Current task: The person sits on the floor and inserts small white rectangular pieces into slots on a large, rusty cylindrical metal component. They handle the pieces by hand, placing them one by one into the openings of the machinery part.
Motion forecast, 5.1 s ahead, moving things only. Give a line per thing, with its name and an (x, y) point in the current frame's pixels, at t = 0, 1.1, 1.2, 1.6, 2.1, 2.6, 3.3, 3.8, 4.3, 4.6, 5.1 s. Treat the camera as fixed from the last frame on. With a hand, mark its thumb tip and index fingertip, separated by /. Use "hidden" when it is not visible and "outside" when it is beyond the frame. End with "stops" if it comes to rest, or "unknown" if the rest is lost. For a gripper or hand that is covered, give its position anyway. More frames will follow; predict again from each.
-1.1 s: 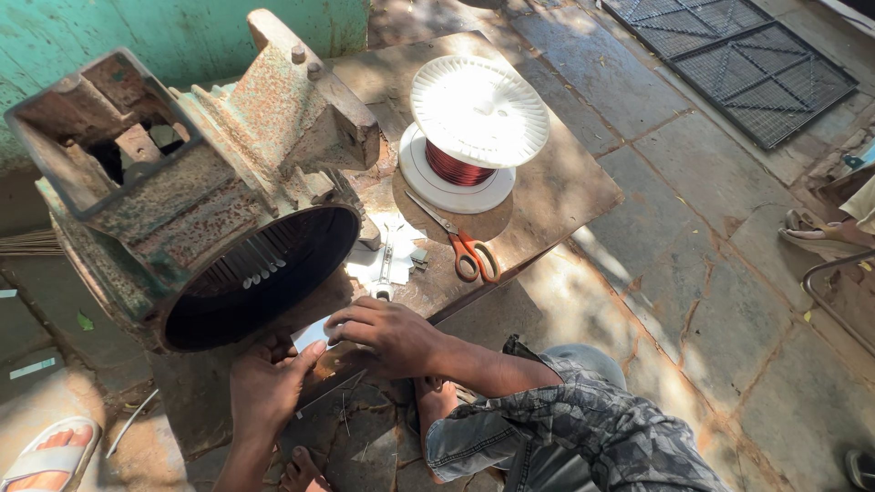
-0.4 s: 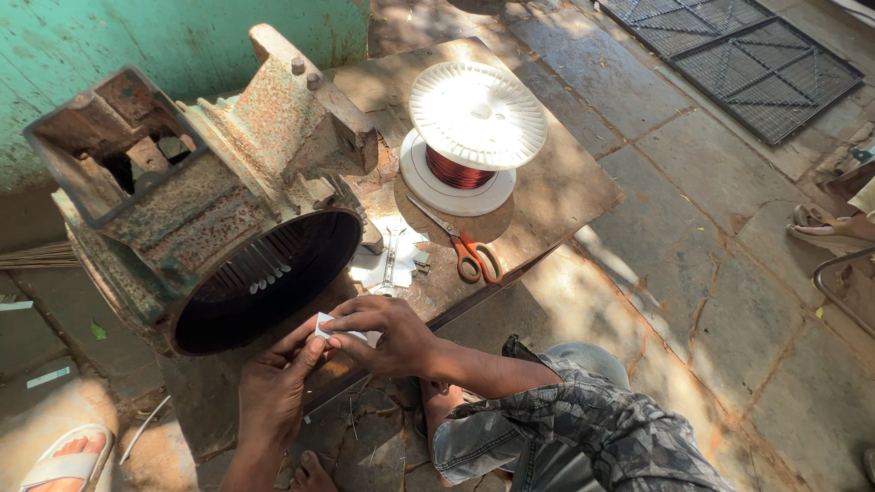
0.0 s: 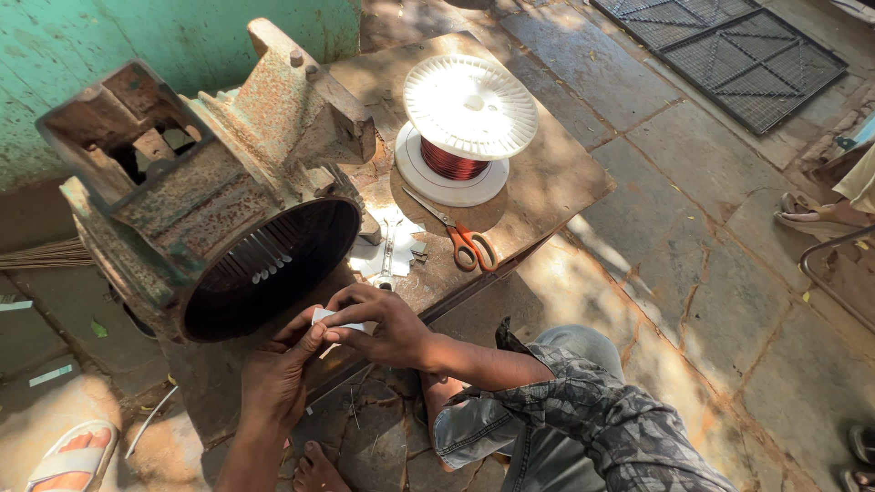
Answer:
white insulation paper piece: (336, 321) (336, 258) (326, 247) (332, 257) (325, 260) (321, 257) hidden hidden hidden hidden (307, 251)
left hand: (316, 329)/(318, 314) (298, 332)/(276, 320) (289, 329)/(273, 323) (264, 323)/(250, 320) (266, 323)/(252, 319) (266, 322)/(253, 321) (262, 322)/(252, 320) (280, 316)/(269, 307) (301, 212)/(291, 199) (286, 190)/(269, 178) (272, 188)/(253, 178)
right hand: (329, 343)/(319, 325) (332, 271)/(336, 253) (325, 269)/(331, 241) (321, 262)/(320, 243) (320, 270)/(307, 253) (324, 270)/(314, 251) (343, 266)/(328, 249) (312, 252)/(310, 247) (323, 243)/(329, 242) stops

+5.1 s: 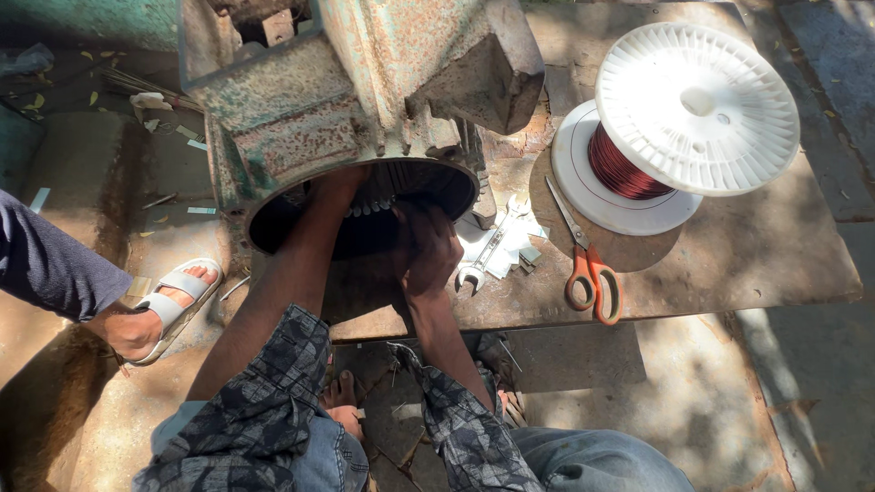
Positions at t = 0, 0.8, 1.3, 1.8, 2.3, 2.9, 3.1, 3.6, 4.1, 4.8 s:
white insulation paper piece: hidden hidden hidden hidden hidden hidden hidden hidden (519, 246) (547, 222)
left hand: (392, 119)/(380, 101) (389, 110)/(377, 95) (387, 115)/(375, 102) (395, 149)/(380, 129) outside outside outside outside/(108, 488) (290, 440)/(302, 411) (340, 316)/(343, 323)
right hand: (403, 210)/(402, 202) (406, 210)/(407, 205) (405, 211)/(401, 204) (410, 215)/(415, 211) (635, 330)/(637, 333) (499, 279)/(496, 279) (528, 255)/(523, 246) (508, 255)/(523, 233) (502, 259)/(517, 240) (555, 218)/(561, 218)

